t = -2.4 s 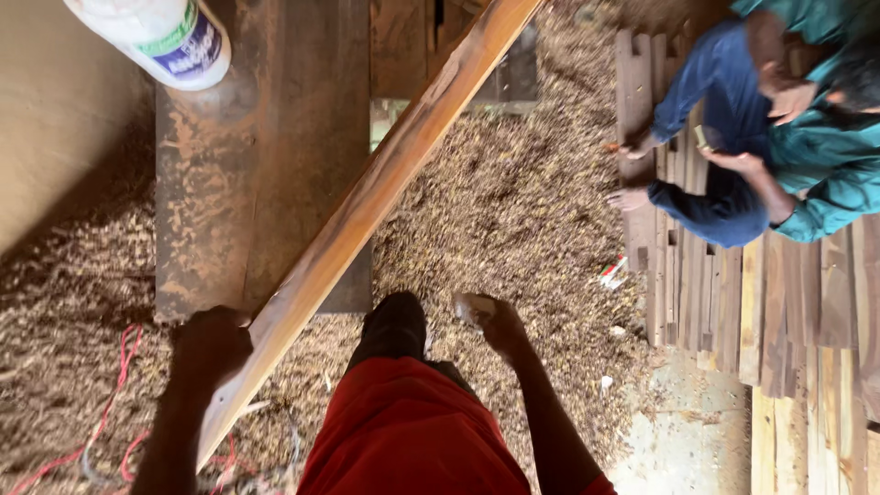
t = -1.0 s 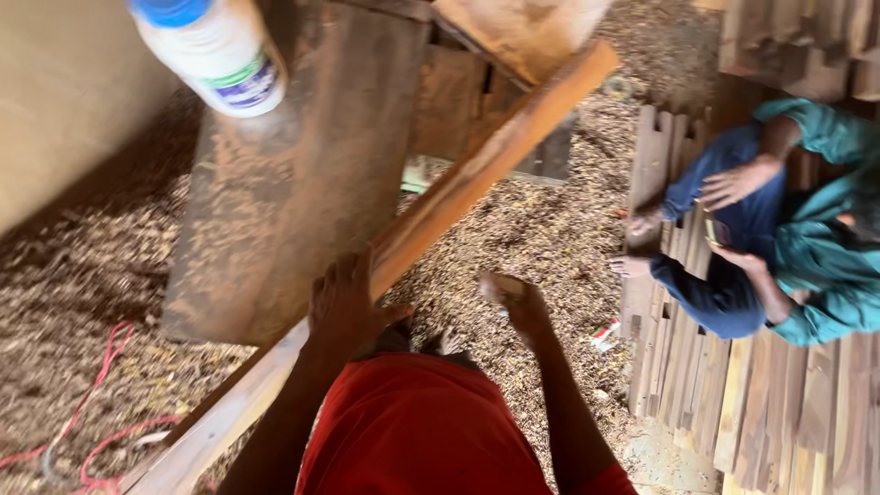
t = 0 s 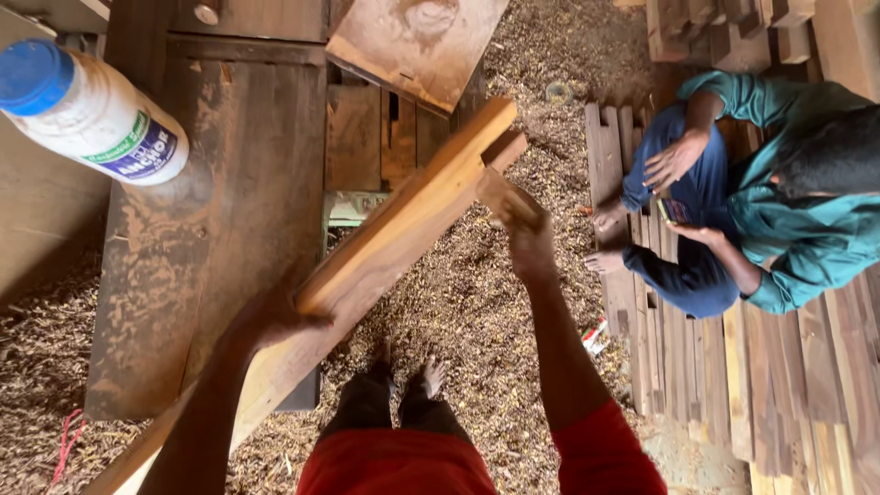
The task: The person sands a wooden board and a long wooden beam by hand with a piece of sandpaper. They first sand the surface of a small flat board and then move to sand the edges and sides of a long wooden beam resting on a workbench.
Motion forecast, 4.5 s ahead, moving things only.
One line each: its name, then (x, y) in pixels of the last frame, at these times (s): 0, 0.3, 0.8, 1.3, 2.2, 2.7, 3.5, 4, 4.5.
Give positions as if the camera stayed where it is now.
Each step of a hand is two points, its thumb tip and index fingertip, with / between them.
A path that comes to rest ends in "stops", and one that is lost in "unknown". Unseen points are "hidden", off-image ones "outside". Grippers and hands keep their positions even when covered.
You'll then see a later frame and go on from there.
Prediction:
small flat sanding/scraping piece: (506, 197) (485, 185) (494, 205) (480, 206) (445, 235) (442, 217) (491, 132) (477, 165) (464, 196)
left hand: (329, 327)/(304, 253) (344, 312)/(301, 249) (345, 316)/(308, 255) (343, 316)/(305, 258) (351, 316)/(310, 261) (345, 313)/(300, 258) (344, 314)/(293, 256) (342, 312)/(286, 253) (342, 321)/(284, 263)
right hand: (507, 205)/(496, 200) (483, 190)/(476, 171) (488, 197)/(480, 187) (479, 200)/(472, 184) (450, 232)/(442, 214) (448, 220)/(436, 200) (489, 136)/(477, 126) (480, 168)/(472, 166) (452, 193)/(449, 172)

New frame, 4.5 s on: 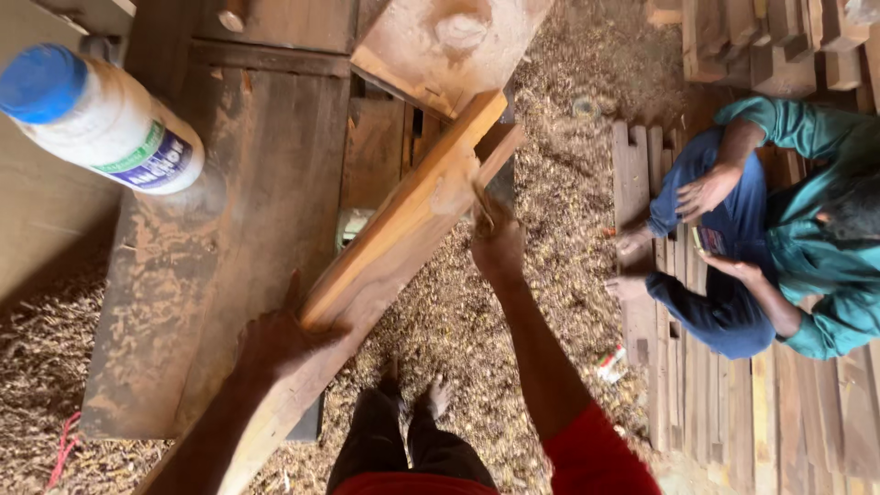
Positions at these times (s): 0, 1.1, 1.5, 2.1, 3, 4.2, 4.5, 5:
long wooden beam with notched ends: (333, 323) (329, 298) (325, 299) (323, 311) (317, 297) (328, 305) (334, 303) (333, 322)
small flat sanding/scraping piece: (484, 206) (466, 183) (460, 187) (434, 209) (376, 249) (480, 184) (459, 192) (481, 132)
left hand: (344, 334)/(287, 266) (348, 317)/(293, 250) (349, 321)/(293, 254) (355, 320)/(293, 250) (345, 307)/(291, 242) (349, 317)/(293, 252) (349, 322)/(297, 259) (355, 319)/(303, 251)
right hand: (472, 203)/(470, 180) (453, 202)/(445, 184) (456, 184)/(445, 172) (410, 237)/(410, 215) (391, 259)/(383, 247) (473, 193)/(477, 161) (458, 206)/(453, 183) (486, 135)/(470, 126)

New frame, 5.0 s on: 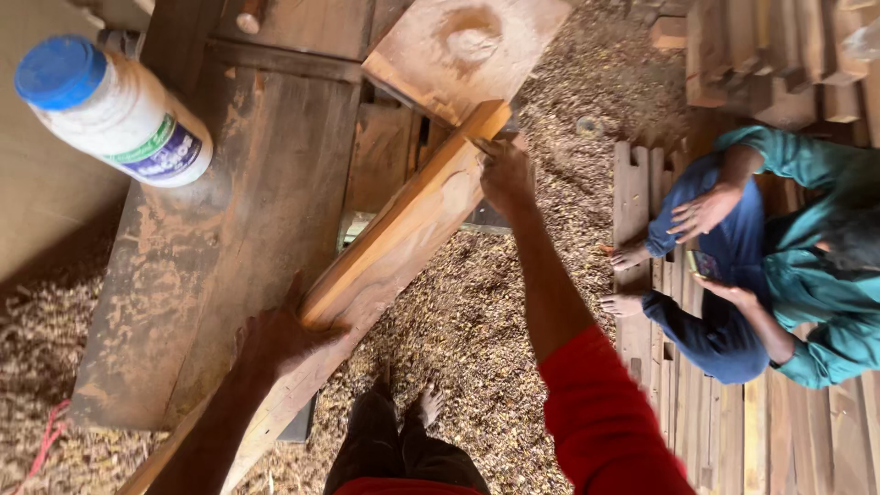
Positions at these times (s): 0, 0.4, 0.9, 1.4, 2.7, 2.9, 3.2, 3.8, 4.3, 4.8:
long wooden beam with notched ends: (330, 323) (332, 302) stops
small flat sanding/scraping piece: (487, 146) (434, 229) (453, 206) (505, 164) (506, 108) (469, 157) (419, 231) (497, 150) (462, 156) (497, 166)
left hand: (352, 321)/(305, 251) (349, 318)/(297, 248) (348, 314)/(297, 249) (349, 317)/(299, 255) (343, 326)/(289, 268) (343, 324)/(292, 257) stops
right hand: (491, 149)/(477, 139) (446, 227)/(419, 207) (445, 201)/(441, 182) (505, 170)/(508, 148) (502, 129)/(501, 112) (466, 178)/(470, 144) (429, 238)/(418, 230) (498, 153)/(483, 141) (463, 163)/(458, 151) (491, 179)/(496, 153)

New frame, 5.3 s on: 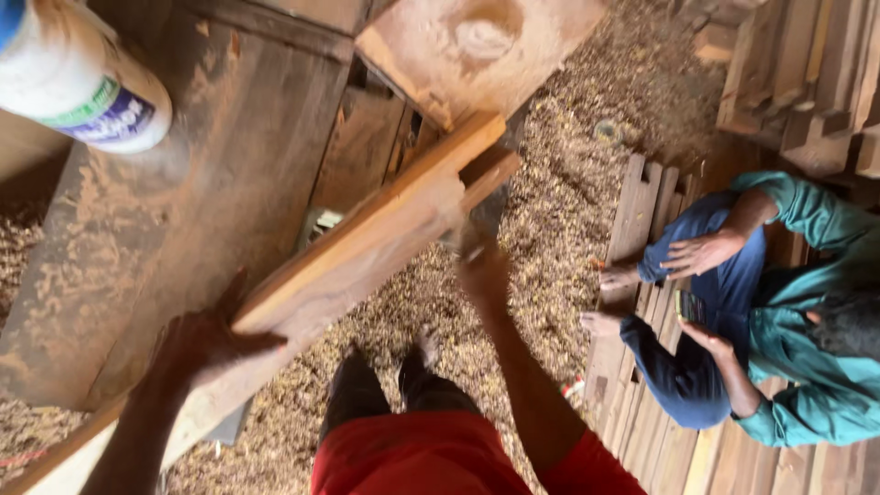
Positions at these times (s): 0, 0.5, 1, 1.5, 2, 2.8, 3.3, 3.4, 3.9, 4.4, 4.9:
long wooden beam with notched ends: (272, 330) (274, 334) (276, 330) (280, 335) (281, 323) (262, 327) (203, 355) (182, 367) (203, 368) (177, 380) (188, 366)
small flat sanding/scraping piece: (466, 237) (450, 239) (458, 233) (466, 229) (464, 217) (413, 246) (343, 307) (332, 315) (258, 329) (187, 408) (432, 359)
left hand: (285, 346)/(238, 264) (282, 344)/(237, 267) (281, 322)/(239, 244) (282, 347)/(241, 270) (287, 334)/(245, 260) (284, 344)/(243, 268) (221, 294)/(162, 222) (140, 321)/(96, 269) outside outside outside
right hand: (457, 223)/(461, 213) (454, 236)/(451, 219) (462, 221)/(456, 203) (461, 238)/(452, 224) (465, 230)/(458, 200) (424, 246)/(423, 229) (358, 331)/(342, 313) (344, 338)/(335, 302) (274, 353)/(256, 313) (193, 426)/(182, 390) (429, 371)/(436, 334)

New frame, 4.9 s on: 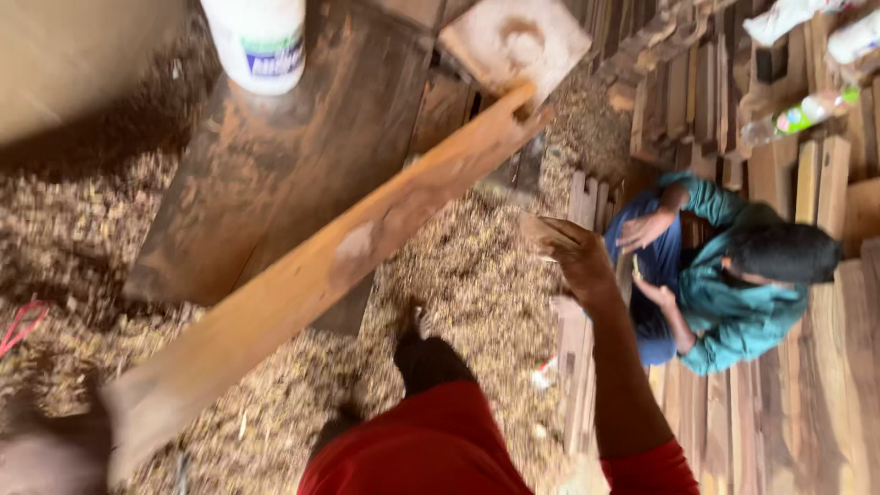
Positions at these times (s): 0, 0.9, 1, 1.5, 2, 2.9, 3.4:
long wooden beam with notched ends: (337, 261) (345, 254) (345, 254) (345, 254) (305, 288) (314, 291) (310, 310)
small flat sanding/scraping piece: (545, 235) (528, 73) (528, 78) (477, 212) (354, 274) (271, 334) (340, 315)
left hand: (141, 366)/(101, 347) (478, 233)/(469, 221) (479, 224)/(470, 209) (162, 343)/(135, 336) outside (16, 457)/(38, 427) (19, 468)/(54, 442)
right hand: (546, 241)/(545, 219) (532, 80)/(530, 64) (535, 84)/(531, 81) (496, 220)/(489, 215) (350, 283)/(343, 266) (307, 311)/(303, 289) (353, 299)/(349, 289)

